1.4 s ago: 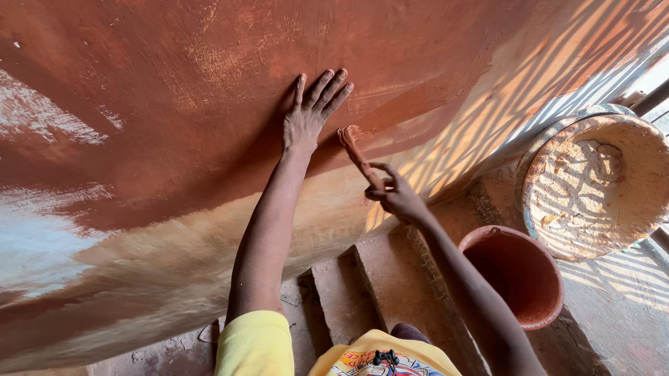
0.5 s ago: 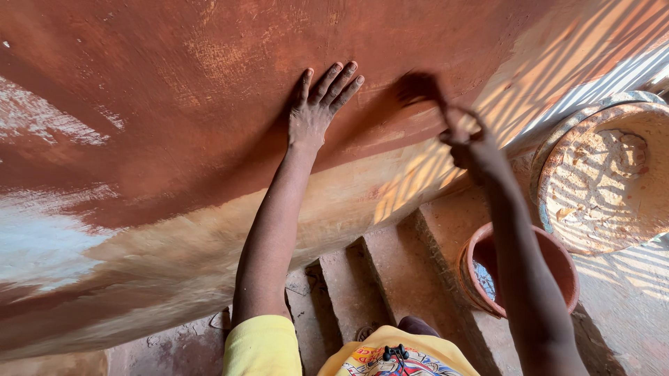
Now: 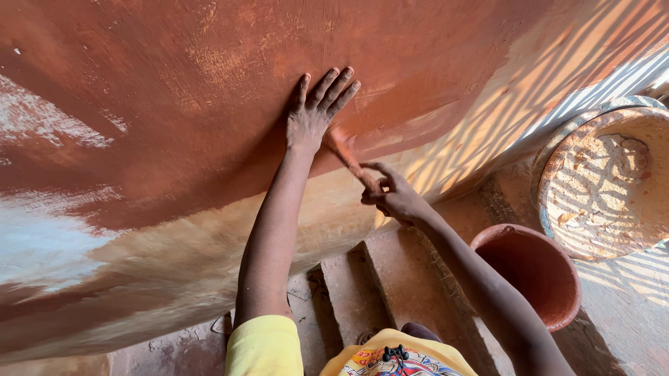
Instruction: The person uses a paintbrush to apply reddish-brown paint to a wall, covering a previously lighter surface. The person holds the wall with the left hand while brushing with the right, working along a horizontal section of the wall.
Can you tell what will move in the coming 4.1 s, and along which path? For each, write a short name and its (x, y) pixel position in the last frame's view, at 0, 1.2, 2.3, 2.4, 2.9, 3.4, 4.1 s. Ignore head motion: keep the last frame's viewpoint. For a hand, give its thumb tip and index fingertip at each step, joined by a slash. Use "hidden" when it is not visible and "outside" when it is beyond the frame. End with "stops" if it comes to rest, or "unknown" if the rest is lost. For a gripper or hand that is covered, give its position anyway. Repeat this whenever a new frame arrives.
paint-covered paintbrush: (351, 163) (362, 160) (368, 143) (361, 179) (392, 153) (394, 164) (352, 176)
left hand: (319, 101)/(358, 78) (291, 102)/(327, 68) (298, 106)/(327, 71) (302, 104)/(330, 73) (336, 169)/(315, 146) (312, 188)/(289, 176) (303, 193)/(281, 184)
right hand: (363, 194)/(363, 160) (366, 191)/(364, 158) (373, 184)/(373, 148) (368, 211)/(366, 178) (383, 183)/(395, 159) (380, 187)/(396, 167) (358, 190)/(359, 172)

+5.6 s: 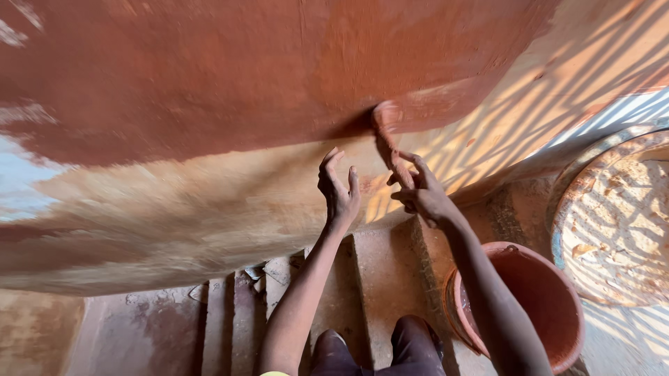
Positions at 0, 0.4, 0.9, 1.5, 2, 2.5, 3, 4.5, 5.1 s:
paint-covered paintbrush: (392, 149) (398, 131) (384, 157) (379, 142) (462, 127) (424, 159) (423, 151) (616, 60) (575, 102)
left hand: (353, 169)/(340, 153) (420, 214)/(392, 166) (391, 171)/(387, 155) (392, 154)/(393, 143) (438, 140)/(438, 112) (375, 166)/(365, 105) stops
right hand: (403, 185)/(412, 154) (397, 160)/(408, 127) (421, 207)/(410, 175) (470, 162)/(471, 146) (456, 155)/(465, 127) (425, 168)/(426, 150) (424, 161)/(424, 144) (556, 68)/(551, 44) (529, 103)/(519, 80)

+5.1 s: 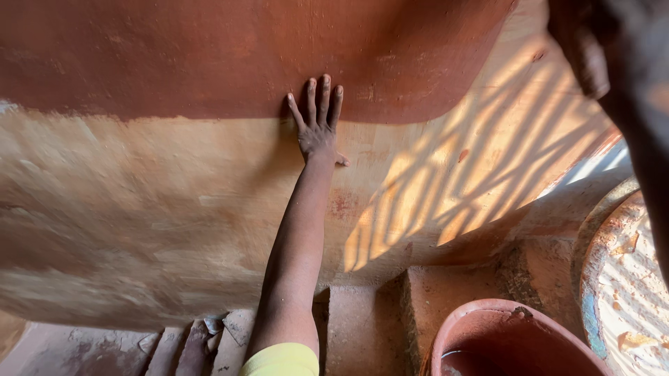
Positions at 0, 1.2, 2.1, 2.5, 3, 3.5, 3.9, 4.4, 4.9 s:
paint-covered paintbrush: (585, 50) (417, 88) (347, 171) (418, 72) (413, 35) (360, 97) (302, 169) (413, 112) (416, 166)
left hand: (345, 167)/(338, 86) (310, 132)/(312, 79) (290, 63)/outside (293, 63)/(277, 0) (276, 80)/(272, 30) (269, 79)/(269, 37) (271, 81)/(269, 41) (287, 146)/(288, 107) (329, 160)/(336, 130)
right hand: (522, 56)/(508, 27) (425, 102)/(417, 79) (345, 162)/(348, 177) (390, 112)/(398, 80) (385, 84)/(385, 56) (353, 128)/(337, 95) (311, 175)/(301, 153) (400, 125)/(423, 112) (421, 169)/(435, 167)

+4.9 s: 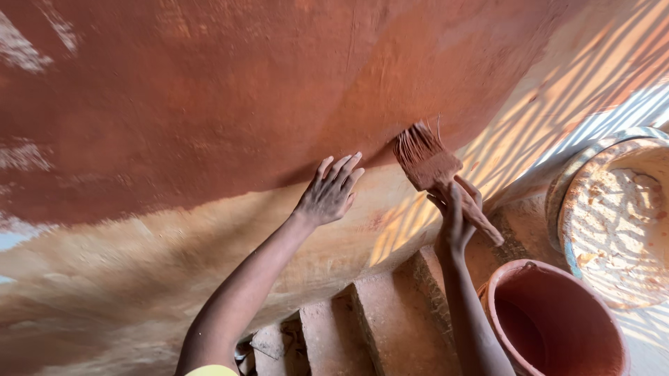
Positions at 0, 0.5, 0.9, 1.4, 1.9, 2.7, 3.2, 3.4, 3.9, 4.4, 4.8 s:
paint-covered paintbrush: (445, 182) (442, 240) (460, 222) (428, 214) (544, 234) (457, 208) (497, 170) (530, 176) (441, 162) (504, 143) (443, 107)
left hand: (354, 193)/(360, 165) (368, 155)/(374, 124) (361, 198)/(374, 169) (345, 205)/(349, 183) (341, 182)/(343, 153) (361, 179)/(369, 113) (363, 178)/(369, 112) (366, 178)/(371, 117) (338, 177)/(327, 103) (337, 175)/(341, 117) (289, 141)/(280, 92)
right hand: (456, 186)/(459, 178) (459, 236)/(450, 223) (469, 242)/(477, 226) (439, 243)/(441, 227) (549, 258)/(554, 229) (475, 226)/(471, 210) (498, 200)/(502, 188) (532, 199)/(536, 187) (443, 192)/(441, 176) (482, 175)/(489, 158) (447, 156)/(436, 136)

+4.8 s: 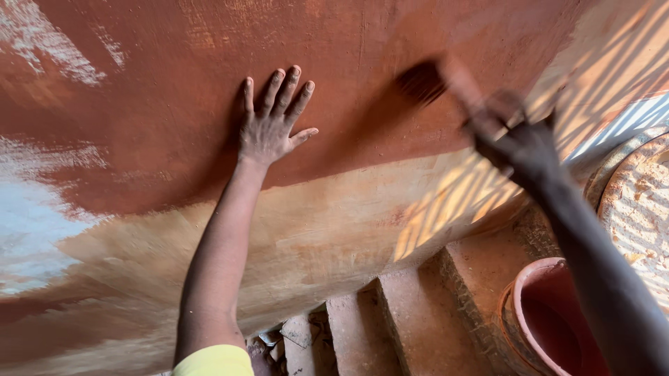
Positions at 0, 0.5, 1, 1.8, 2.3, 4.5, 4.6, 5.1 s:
paint-covered paintbrush: (463, 99) (418, 142) (463, 78) (490, 56) (481, 43) (379, 176) (371, 187) (417, 145)
right hand: (466, 147)/(455, 128) (422, 170)/(414, 139) (459, 100)/(467, 72) (479, 76)/(488, 68) (456, 71)/(465, 44) (381, 189)/(372, 171) (382, 192)/(371, 175) (421, 157)/(416, 135)

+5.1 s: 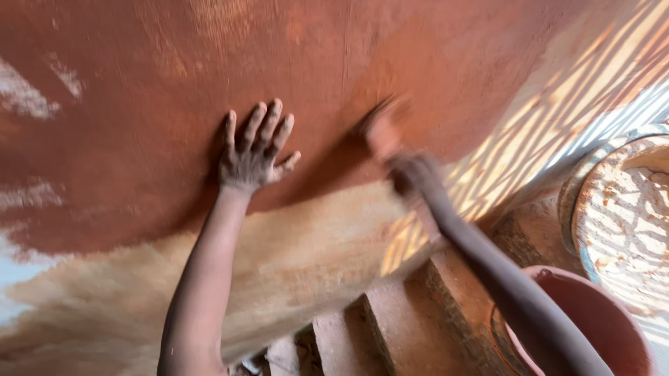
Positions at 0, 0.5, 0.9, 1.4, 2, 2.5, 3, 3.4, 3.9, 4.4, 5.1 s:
paint-covered paintbrush: (399, 165) (398, 207) (530, 61) (543, 61) (544, 71) (526, 90) (450, 154) (399, 203) (422, 185) (461, 158) (398, 219)
left hand: (299, 150)/(290, 115) (384, 97)/(383, 48) (389, 77)/(384, 33) (391, 75)/(387, 33) (390, 75)/(386, 33) (391, 78)/(390, 36) (386, 82)/(390, 37) (386, 81)/(389, 37) (385, 83)/(388, 39) (386, 83)/(387, 40) (390, 139)/(403, 101)
right hand: (404, 177)/(398, 155) (402, 216)/(385, 197) (501, 90)/(514, 77) (514, 95)/(522, 75) (522, 96)/(537, 74) (520, 91)/(513, 90) (456, 145)/(444, 139) (403, 205)/(395, 188) (428, 190)/(436, 173) (455, 166)/(461, 154) (398, 229)/(397, 212)

